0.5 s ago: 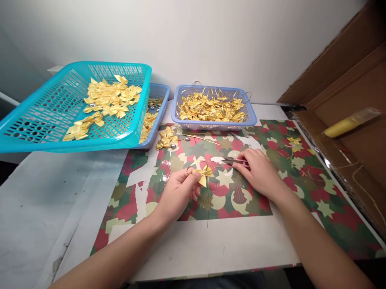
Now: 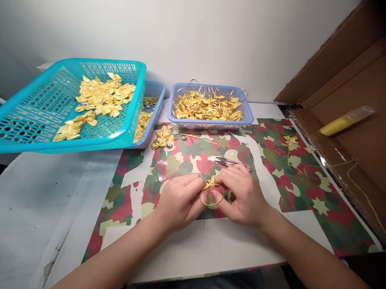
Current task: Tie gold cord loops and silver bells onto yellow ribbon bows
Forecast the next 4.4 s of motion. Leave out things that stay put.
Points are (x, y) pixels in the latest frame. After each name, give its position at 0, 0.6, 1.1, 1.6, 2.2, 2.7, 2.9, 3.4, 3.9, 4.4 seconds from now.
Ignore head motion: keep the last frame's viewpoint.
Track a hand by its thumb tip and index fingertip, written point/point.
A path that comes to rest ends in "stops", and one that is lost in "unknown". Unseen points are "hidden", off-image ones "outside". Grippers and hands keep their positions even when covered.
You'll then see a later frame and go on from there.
yellow ribbon bow with gold cord loop: (210, 185) (213, 192) (210, 187) (214, 173) (213, 197) (208, 190) (208, 190) hidden hidden hidden
left hand: (204, 189)/(198, 203) (210, 191)/(203, 207) (206, 180)/(202, 195) (200, 173)/(196, 178) (212, 188)/(210, 180) (206, 180)/(201, 174) (208, 180)/(201, 176) (202, 177)/(200, 179) (177, 160)/(176, 146) (171, 160)/(175, 148)
right hand: (216, 190)/(219, 194) (217, 191)/(229, 204) (220, 180)/(220, 188) (222, 172)/(226, 188) (221, 189)/(206, 188) (215, 181)/(202, 182) (212, 182)/(202, 183) (238, 103)/(241, 100) (215, 139)/(212, 139) (213, 146)/(210, 145)

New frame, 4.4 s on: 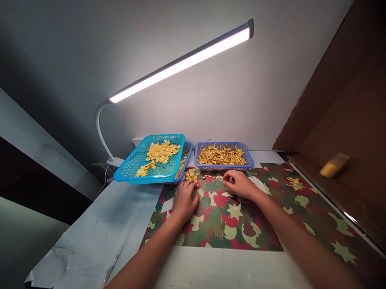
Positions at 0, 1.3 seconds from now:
left hand: (196, 193)/(199, 184) (221, 192)/(219, 206)
right hand: (226, 183)/(224, 183) (229, 197)/(229, 197)

